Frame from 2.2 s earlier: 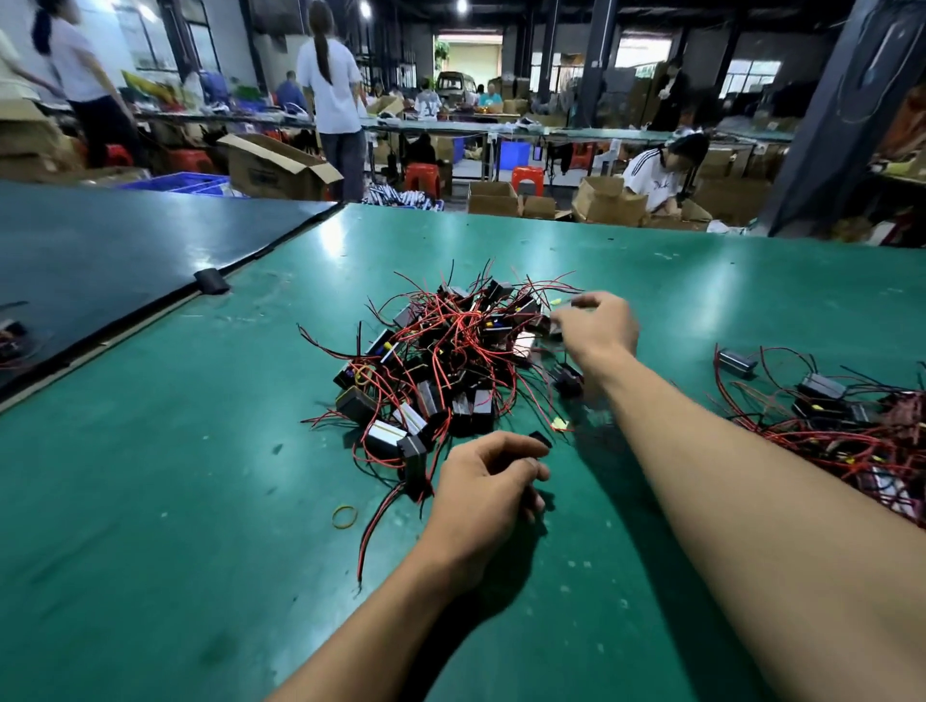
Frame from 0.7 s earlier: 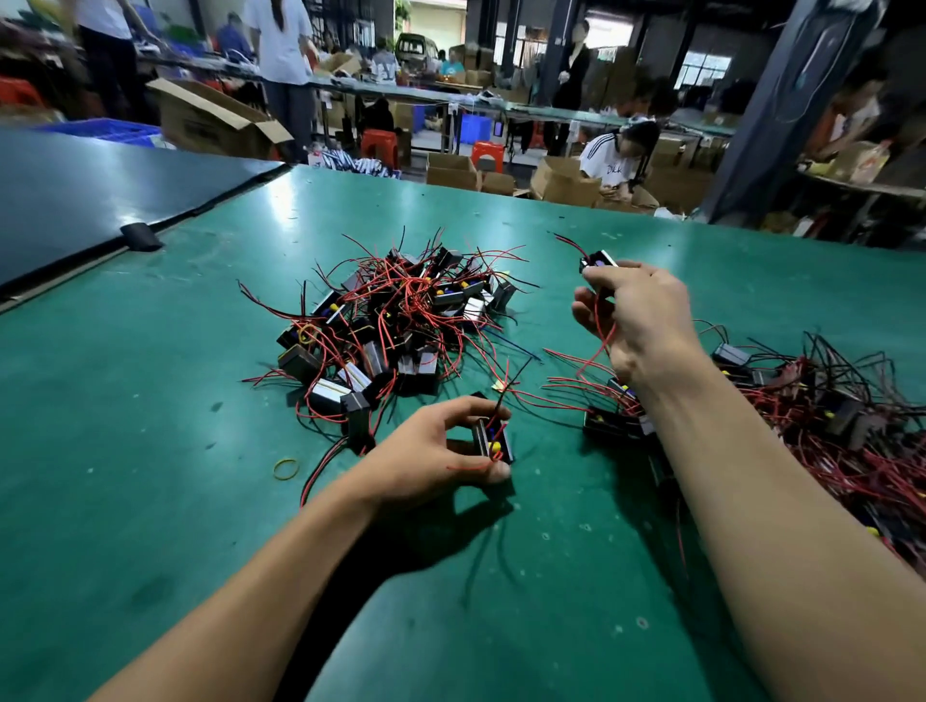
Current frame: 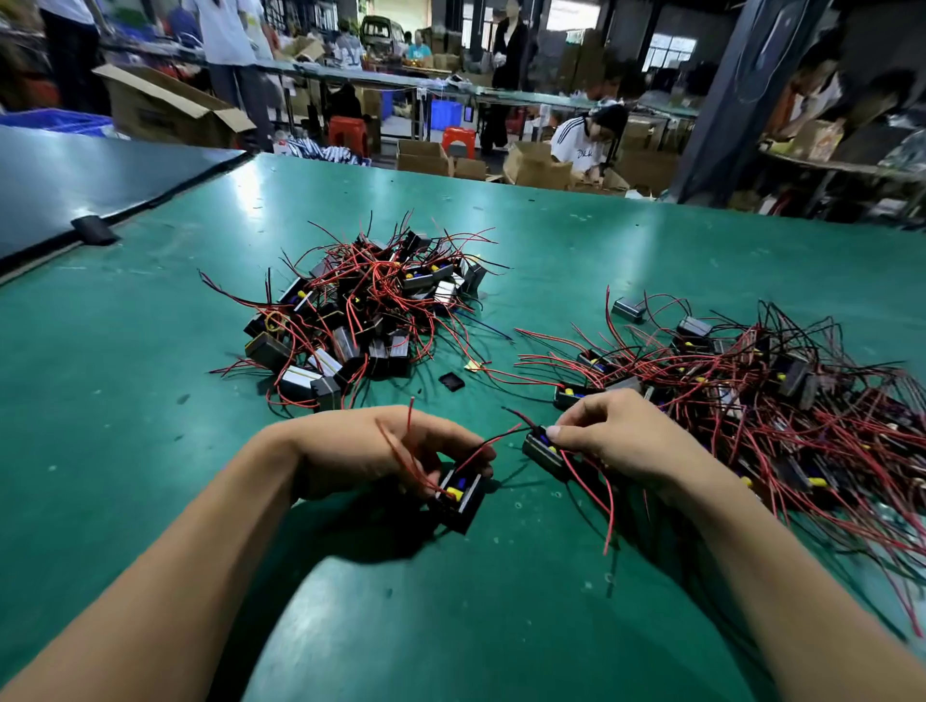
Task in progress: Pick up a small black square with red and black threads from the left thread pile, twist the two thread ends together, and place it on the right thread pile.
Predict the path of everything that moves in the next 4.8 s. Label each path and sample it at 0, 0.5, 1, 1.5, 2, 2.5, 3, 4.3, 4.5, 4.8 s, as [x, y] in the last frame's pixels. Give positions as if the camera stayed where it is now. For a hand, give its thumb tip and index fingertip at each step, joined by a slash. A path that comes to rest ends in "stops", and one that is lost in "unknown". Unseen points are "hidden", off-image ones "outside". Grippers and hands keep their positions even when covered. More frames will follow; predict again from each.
black module with red and black wires: [459, 495] [453, 497] [440, 466] [452, 466] [443, 467] [442, 471] hidden [452, 479] [455, 484] hidden
black module with red and black wires: [548, 452] [543, 453] [530, 457] [518, 461] [517, 454] [521, 458] [515, 461] [497, 458] [500, 451] [501, 450]
left hand: [424, 494]/[489, 466] [493, 442]/[490, 442] [469, 412]/[473, 410] [473, 412]/[488, 396] [488, 417]/[482, 413] [467, 402]/[466, 384] [491, 421]/[492, 420] [490, 412]/[493, 412] stops
right hand: [542, 433]/[555, 443] [515, 410]/[504, 408] [516, 417]/[516, 413] [506, 410]/[507, 412] [504, 406]/[509, 406] [503, 414]/[511, 410] [495, 421]/[504, 412] [495, 422]/[504, 411] [497, 412]/[495, 404] [500, 408]/[505, 425]

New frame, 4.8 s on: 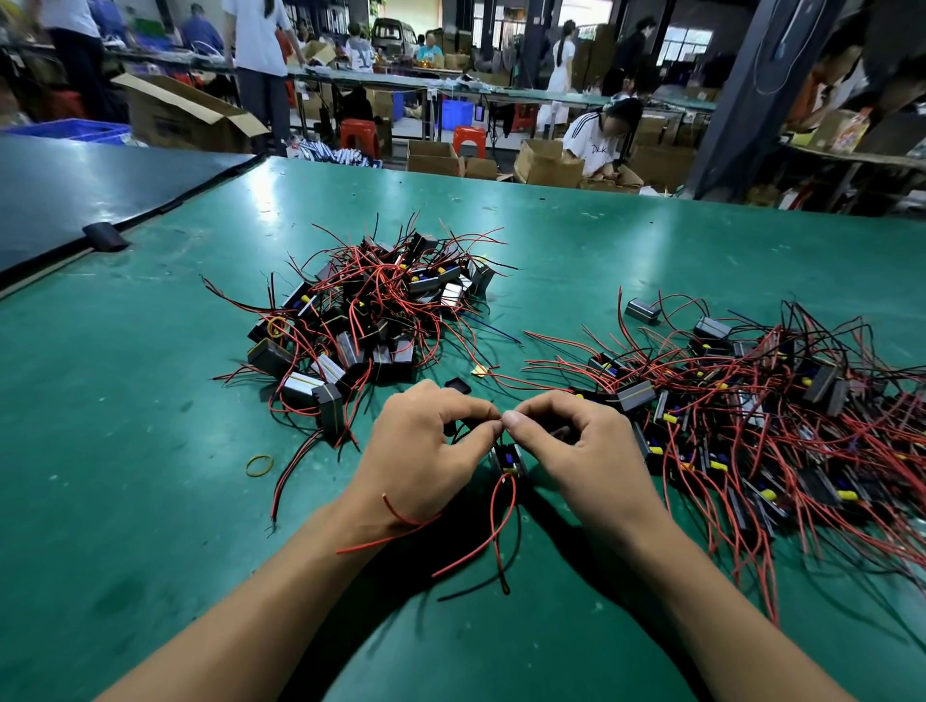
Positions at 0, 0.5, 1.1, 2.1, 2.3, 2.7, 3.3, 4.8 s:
left hand: [500, 423]/[504, 416] [503, 428]/[503, 422] [503, 430]/[504, 425] [506, 428]/[507, 426] [507, 430]/[508, 428] [504, 429]/[506, 423] [459, 387]/[456, 391] [479, 411]/[487, 411]
right hand: [505, 415]/[510, 432] [504, 419]/[513, 439] [507, 425]/[512, 432] [506, 423]/[512, 435] [505, 423]/[515, 437] [509, 428]/[510, 422] [518, 412]/[504, 423] [499, 423]/[494, 420]

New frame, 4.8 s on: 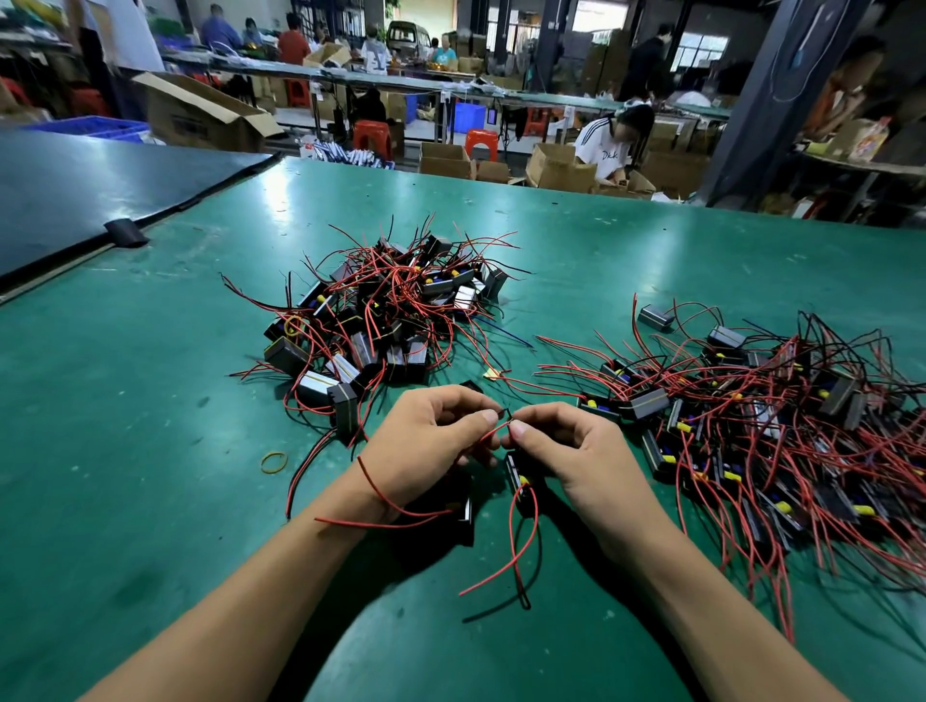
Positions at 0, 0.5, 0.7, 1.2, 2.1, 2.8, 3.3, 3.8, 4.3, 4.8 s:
black module with red and black wires: [456, 507] [450, 506] [447, 502] [445, 507] [443, 502] [435, 499] [433, 508] [426, 504] stops
black module with red and black wires: [518, 473] [510, 485] [512, 485] [512, 484] [519, 488] [519, 491] [518, 497] [512, 488] [516, 490] [517, 503]
left hand: [492, 415]/[500, 415] [501, 418]/[499, 425] [501, 422]/[501, 430] [505, 430]/[505, 437] [510, 436]/[511, 438] [508, 435]/[507, 443] [509, 441]/[507, 449] [496, 427]/[496, 437] [503, 433]/[504, 440] [506, 442]/[505, 451]
right hand: [512, 427]/[507, 425] [503, 439]/[503, 430] [505, 437]/[501, 422] [511, 421]/[517, 435] [512, 415]/[517, 435] [512, 427]/[505, 421] [512, 430]/[517, 453] [511, 442]/[507, 437] [513, 437]/[509, 411] [508, 435]/[511, 439]

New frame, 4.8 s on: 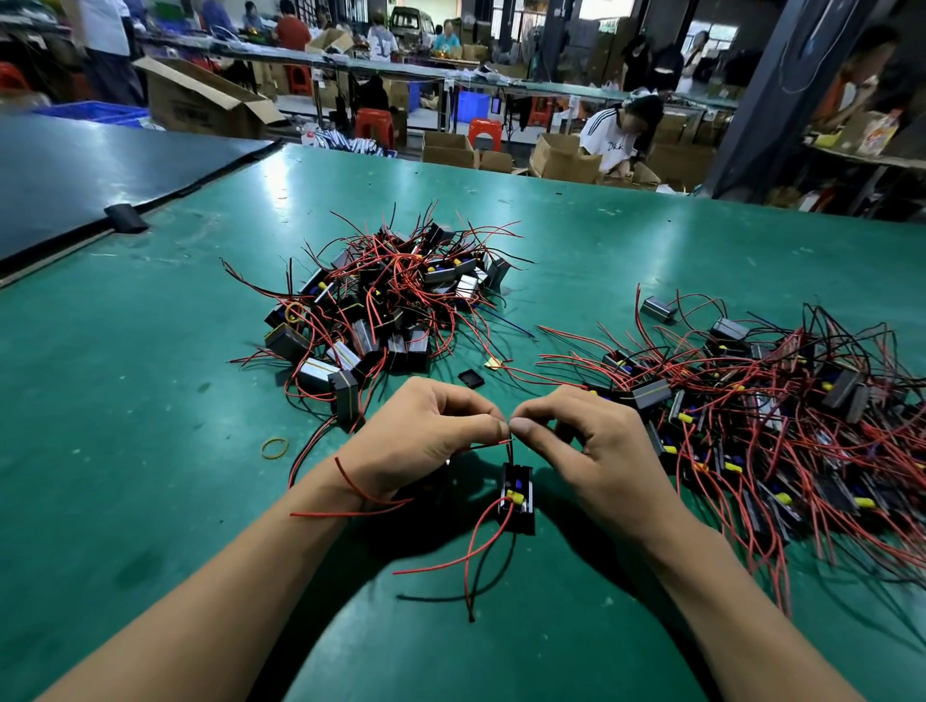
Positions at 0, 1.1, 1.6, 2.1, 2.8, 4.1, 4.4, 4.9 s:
black module with red and black wires: [431, 485] [432, 481] [436, 484] [546, 404] [600, 396] stops
black module with red and black wires: [517, 491] [514, 491] [514, 493] [599, 410] [645, 395] stops
empty black plastic casing: [418, 347] [418, 347] [418, 347] [418, 347] [418, 347] hidden [452, 364] [475, 425]
left hand: [506, 430]/[506, 438] [502, 429]/[505, 436] [506, 434]/[509, 442] [489, 382]/[508, 397] [499, 398]/[510, 409] [394, 348]/[381, 343] [393, 352]/[402, 352] [403, 383]/[403, 365]
right hand: [509, 423]/[512, 427] [510, 423]/[508, 423] [513, 422]/[518, 448] [635, 365]/[623, 385] [718, 336]/[736, 347] [392, 346]/[413, 331] [458, 350]/[445, 346] [478, 435]/[469, 411]

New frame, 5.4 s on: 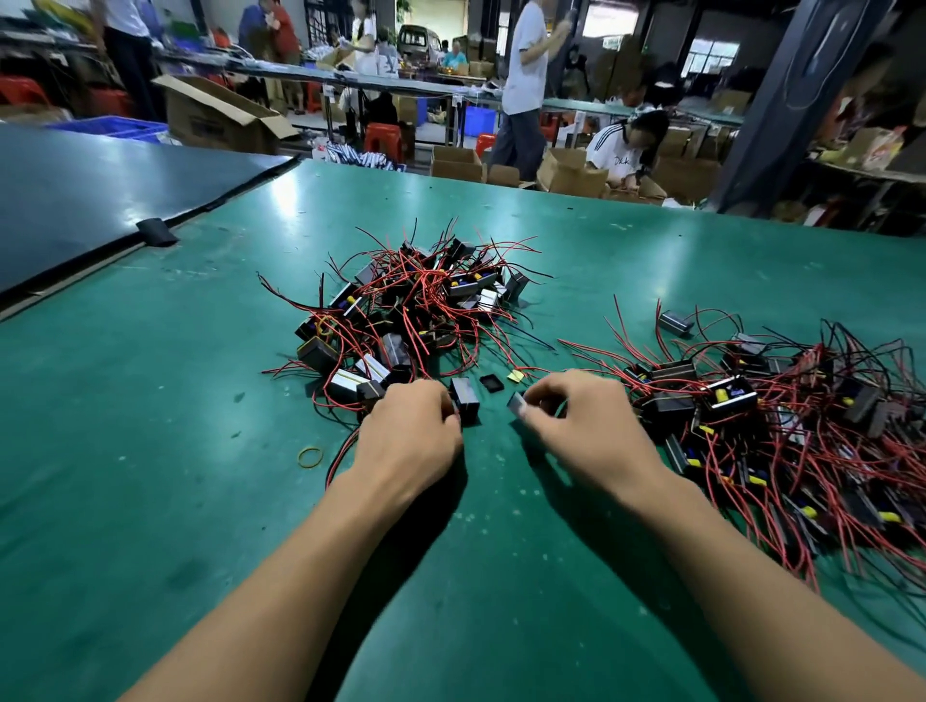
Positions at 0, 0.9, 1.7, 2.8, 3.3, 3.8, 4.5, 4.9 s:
empty black plastic casing: [522, 407] [568, 341] stops
black module with red and black wires: hidden [501, 461] [508, 426] [466, 414] [486, 432] [478, 424] [504, 487] [504, 500]
black module with red and black wires: [464, 398] [464, 398] [464, 398] [475, 353] [573, 422] [635, 437] [642, 469] [641, 471]
left hand: [454, 410]/[451, 411] [498, 455]/[508, 458] [512, 435]/[515, 412] [468, 403]/[468, 393] [488, 418]/[497, 411] [479, 403]/[488, 403] [528, 447]/[527, 438] [531, 439]/[534, 441]
right hand: [520, 404]/[524, 408] [505, 431]/[514, 432] [511, 421]/[509, 406] [487, 341]/[487, 345] [582, 417]/[573, 416] [620, 417]/[606, 413] [588, 429]/[585, 423] [579, 435]/[584, 432]

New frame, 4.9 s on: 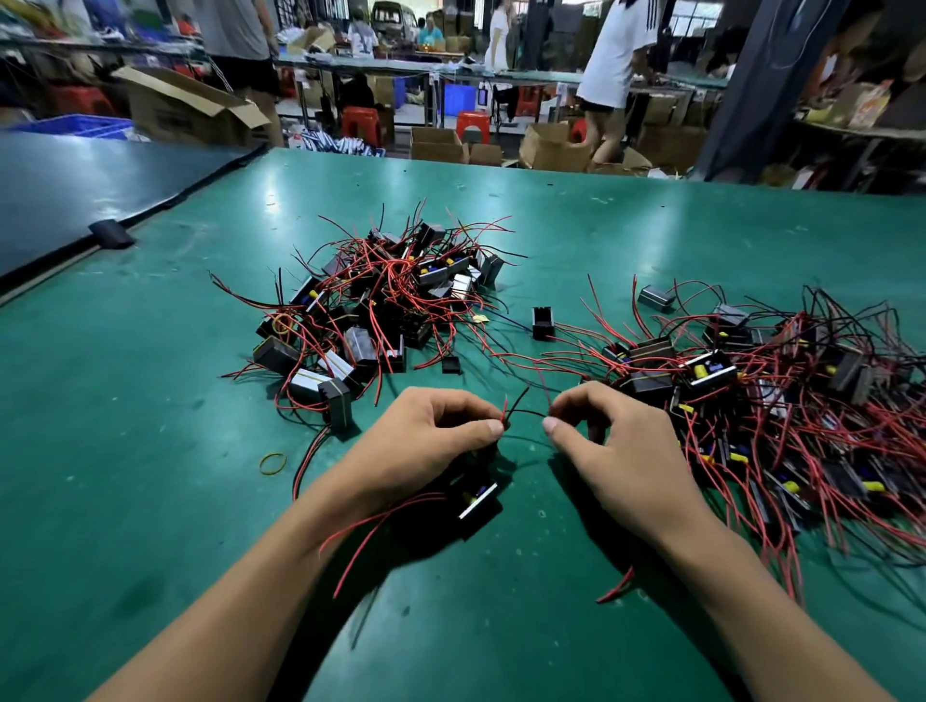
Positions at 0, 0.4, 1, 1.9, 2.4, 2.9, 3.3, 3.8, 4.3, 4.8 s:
black module with red and black wires: [473, 494] [482, 498] [489, 510] [474, 491] [466, 482] [459, 474] [460, 472] hidden hidden hidden
black module with red and black wires: [578, 471] [572, 474] [564, 478] [569, 484] [564, 482] [566, 485] [564, 487] [569, 487] [579, 488] [589, 496]
left hand: [499, 428]/[503, 431] [513, 437]/[512, 438] [517, 440]/[510, 424] [519, 441]/[522, 420] [498, 411]/[512, 407] [502, 401]/[513, 405] [503, 398]/[509, 398] [517, 407]/[521, 407] [540, 438]/[542, 433] [526, 434]/[527, 428]
right hand: [550, 421]/[554, 418] [520, 420]/[534, 437] [525, 415]/[524, 436] [524, 421]/[526, 442] [534, 419]/[523, 431] [532, 423]/[521, 436] [529, 425]/[521, 438] [530, 408]/[528, 387] [532, 416]/[546, 447] [532, 437]/[524, 427]

